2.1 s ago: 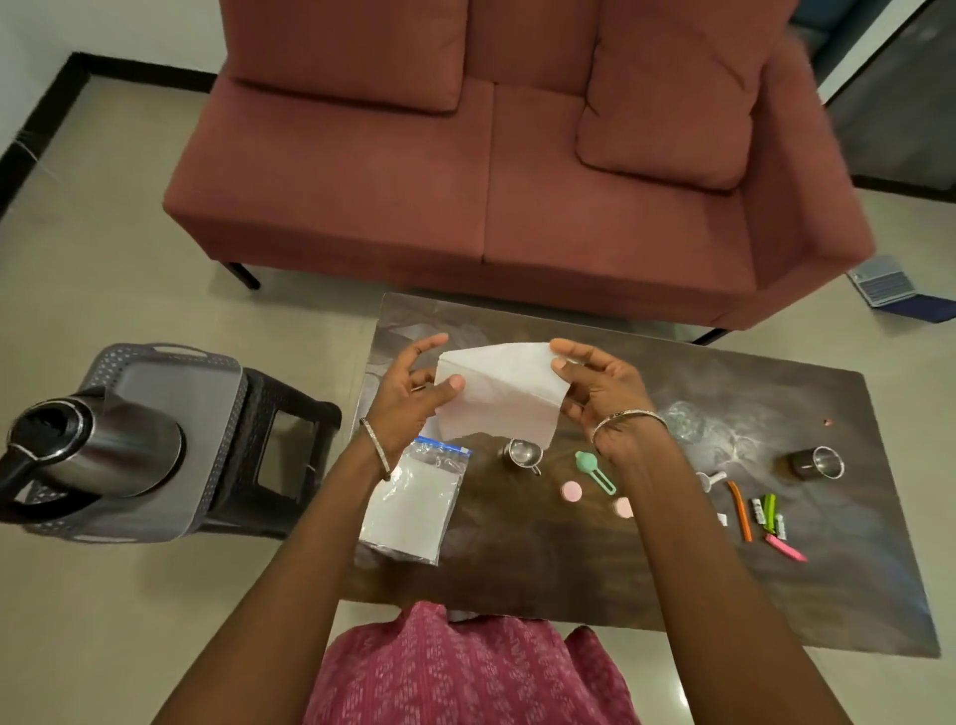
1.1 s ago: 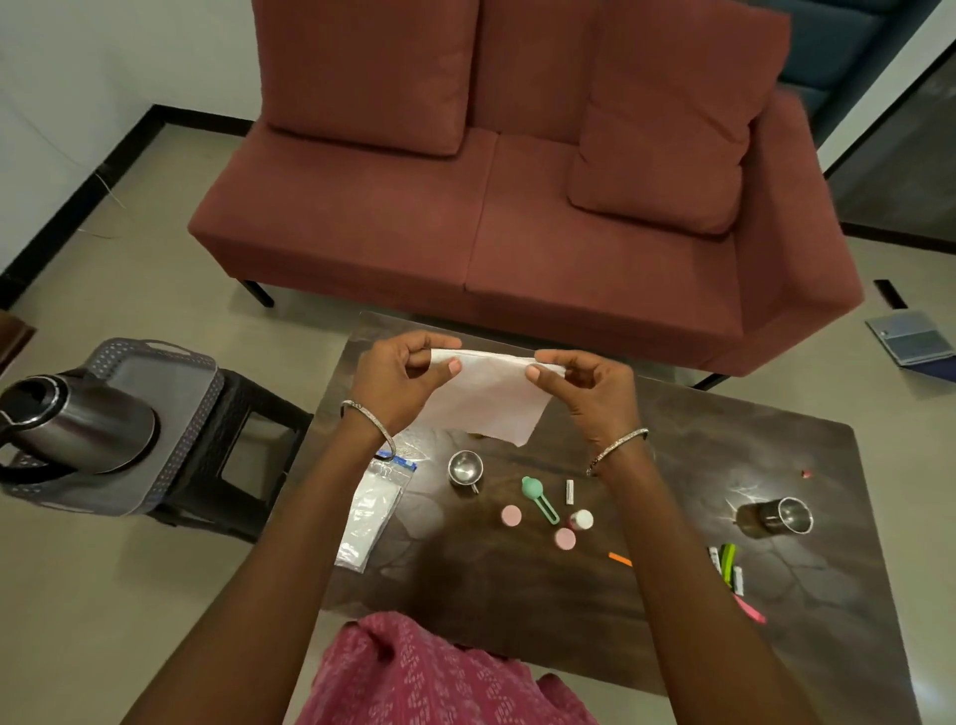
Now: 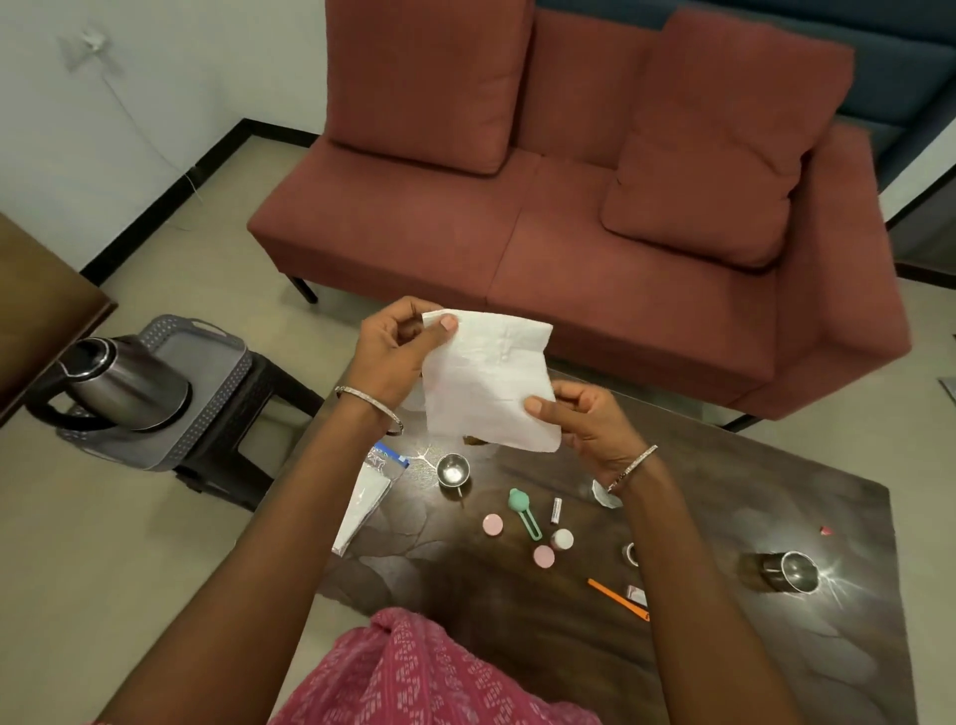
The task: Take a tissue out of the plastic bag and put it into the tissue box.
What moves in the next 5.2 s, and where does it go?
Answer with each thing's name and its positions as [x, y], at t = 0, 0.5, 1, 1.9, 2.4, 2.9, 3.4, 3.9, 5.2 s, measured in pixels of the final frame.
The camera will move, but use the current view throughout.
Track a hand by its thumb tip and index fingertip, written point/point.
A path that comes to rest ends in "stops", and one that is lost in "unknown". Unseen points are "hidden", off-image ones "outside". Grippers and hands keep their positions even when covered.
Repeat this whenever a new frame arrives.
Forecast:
white paper tissue: [488, 378] [493, 367] [501, 369] [501, 377] [504, 430] [495, 415] [493, 419] [497, 417] [541, 455]
brown wooden tissue holder: [476, 441] [476, 441] [476, 441] [476, 441] [476, 441] [476, 441] [476, 441] [497, 429] [537, 472]
left hand: [453, 319]/[448, 319] [424, 325]/[432, 329] [431, 338]/[439, 328] [439, 360]/[439, 359] [452, 417]/[455, 417] [463, 419]/[468, 426] [459, 425]/[463, 430] [481, 432]/[476, 398] [522, 469]/[531, 443]
right hand: [528, 407]/[523, 397] [553, 383]/[560, 365] [573, 379]/[575, 364] [572, 370]/[570, 370] [551, 408]/[561, 408] [524, 398]/[532, 396] [528, 413]/[527, 411] [526, 405]/[531, 413] [561, 485]/[558, 463]

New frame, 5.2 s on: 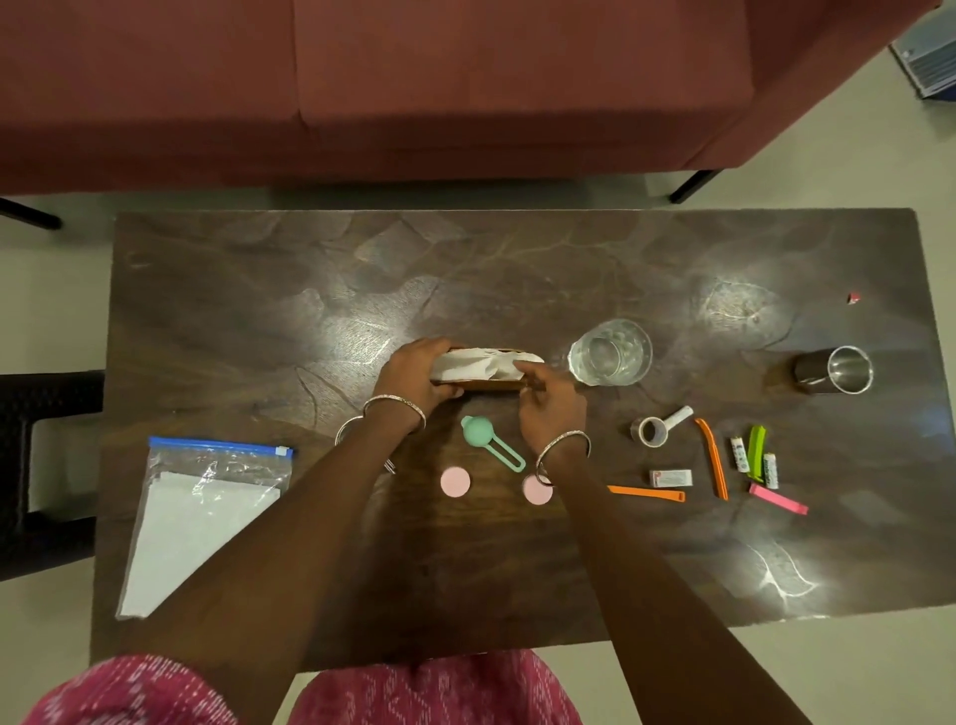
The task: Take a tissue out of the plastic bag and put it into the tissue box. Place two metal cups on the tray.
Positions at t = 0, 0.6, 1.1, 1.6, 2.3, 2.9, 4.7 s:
small steel cup with handle: [356, 438] [356, 438] [356, 438] [356, 438] [356, 438] [367, 443] [777, 386]
left hand: [465, 396]/[464, 348] [416, 398]/[407, 377] [401, 390]/[416, 367] [403, 361]/[410, 360] [347, 369]/[364, 360] [352, 469]/[365, 411] [826, 413]/[751, 361]
right hand: [530, 395]/[514, 363] [544, 386]/[526, 359] [535, 375]/[536, 371] [537, 379]/[534, 365] [541, 387]/[551, 370] [487, 524]/[487, 519] [828, 358]/[858, 369]

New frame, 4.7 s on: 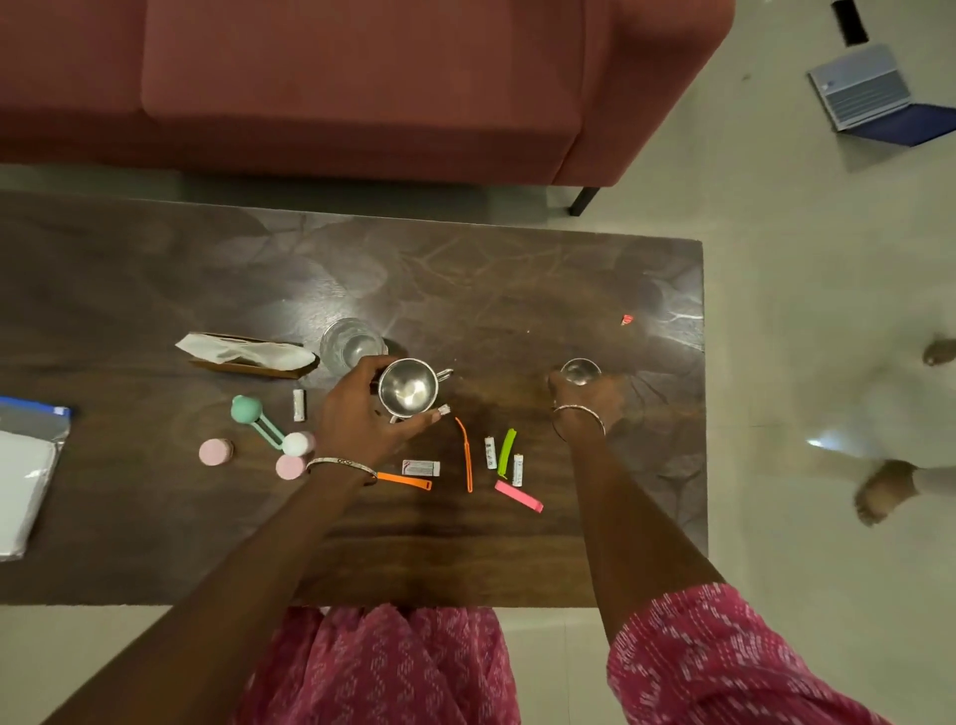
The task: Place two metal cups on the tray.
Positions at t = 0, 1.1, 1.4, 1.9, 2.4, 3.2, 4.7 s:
small steel cup with handle: [408, 387] outside outside outside outside outside outside
taller steel cup with handle: [580, 375] outside outside outside outside outside outside
left hand: [445, 414]/[401, 364] outside outside outside outside outside outside
right hand: [555, 372]/[594, 385] outside outside outside outside outside outside

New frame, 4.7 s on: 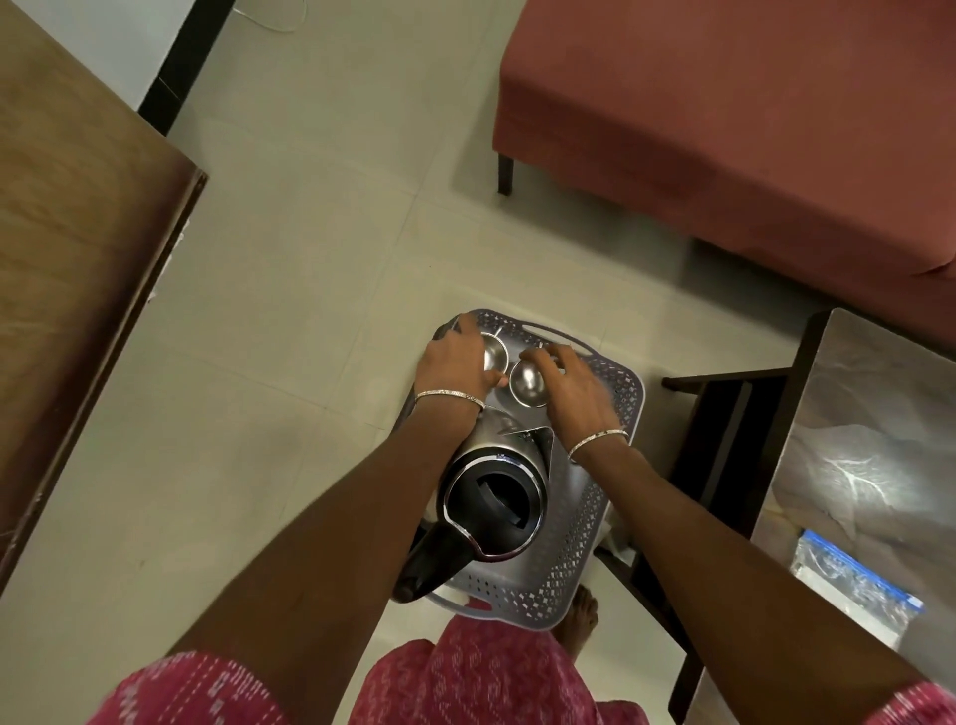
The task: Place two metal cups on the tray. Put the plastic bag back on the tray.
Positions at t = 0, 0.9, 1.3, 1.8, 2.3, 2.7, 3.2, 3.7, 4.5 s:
clear plastic bag with blue zipper: [851, 598] [851, 598] [851, 598] [851, 598] [851, 598] [851, 598] [837, 645] [884, 669] outside
left hand: [499, 376]/[459, 328] [503, 354]/[453, 333] [530, 346]/[516, 332] outside outside [908, 668]/[878, 636] [842, 631]/[819, 561] [874, 601]/[858, 576] unknown
right hand: [560, 404]/[527, 359] [577, 410]/[538, 355] [671, 462]/[647, 408] outside outside outside [898, 611]/[897, 605] outside outside

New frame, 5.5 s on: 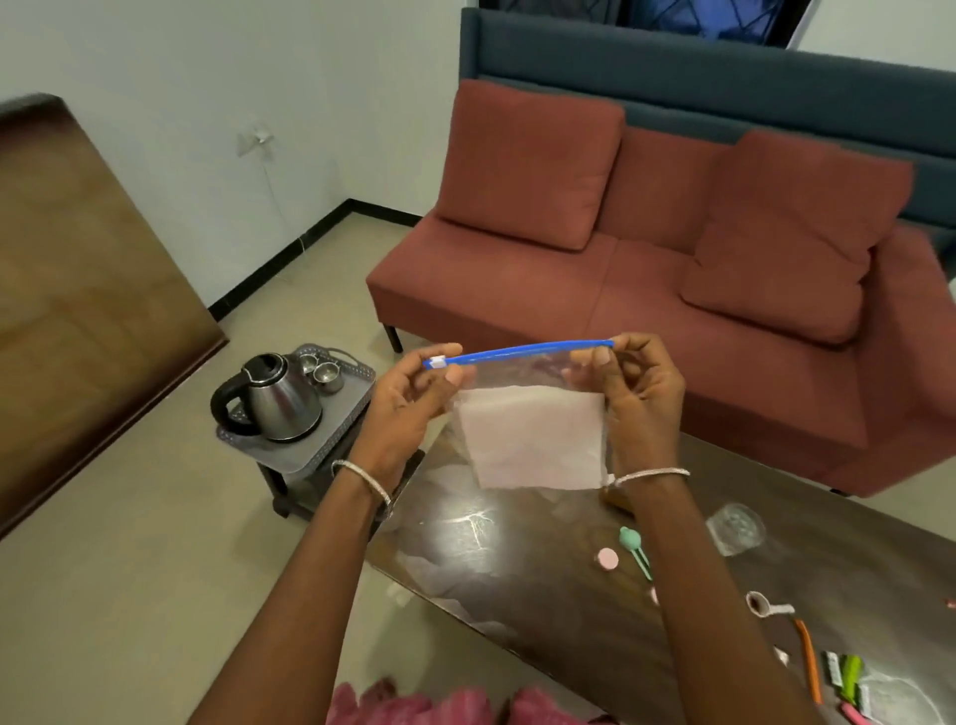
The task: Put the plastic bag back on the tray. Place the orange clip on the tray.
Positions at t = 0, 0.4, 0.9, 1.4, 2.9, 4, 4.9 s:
clear plastic bag with blue zipper: [527, 419] [368, 392] [250, 359] [294, 343] [300, 359] [312, 367] [312, 367]
left hand: [455, 371]/[459, 359] [287, 324]/[304, 326] [156, 301]/[158, 298] [231, 319]/[239, 302] [220, 374]/[230, 371] [234, 365]/[243, 357] [396, 495]/[410, 485]
right hand: [598, 347]/[609, 349] [396, 347]/[439, 324] [254, 327]/[256, 305] [291, 324]/[295, 308] [306, 343]/[311, 341] [331, 384]/[340, 368] [469, 547]/[485, 525]

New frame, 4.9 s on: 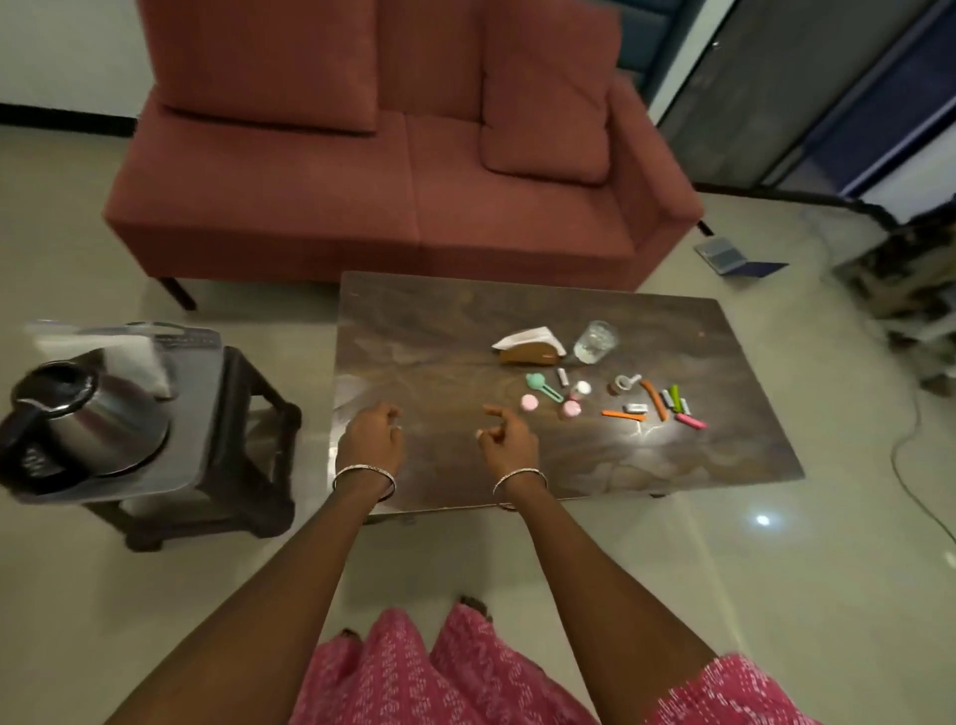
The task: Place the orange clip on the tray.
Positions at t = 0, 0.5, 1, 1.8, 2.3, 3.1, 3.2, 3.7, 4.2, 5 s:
straight orange clip: [623, 416] [623, 416] [623, 416] [623, 416] [634, 423] [609, 415] [595, 421] [443, 483] [270, 477] [192, 355]
curved orange clip: [654, 399] [654, 399] [654, 399] [654, 399] [658, 403] [641, 419] [620, 423] [482, 462] [337, 452] [216, 358]
left hand: [392, 428]/[397, 414] [543, 430]/[545, 421] [604, 410]/[600, 405] [628, 401]/[622, 401] [616, 417]/[613, 413] [622, 441]/[616, 437] [609, 449]/[607, 445] [461, 503]/[458, 502] [286, 502]/[281, 494] [186, 374]/[192, 376]
right hand: [483, 436]/[483, 413] [627, 444]/[625, 428] [692, 430]/[687, 422] [678, 407]/[675, 407] [666, 415]/[668, 413] [653, 442]/[647, 440] [637, 447]/[631, 445] [507, 500]/[505, 493] [353, 490]/[346, 480] [209, 380]/[209, 369]

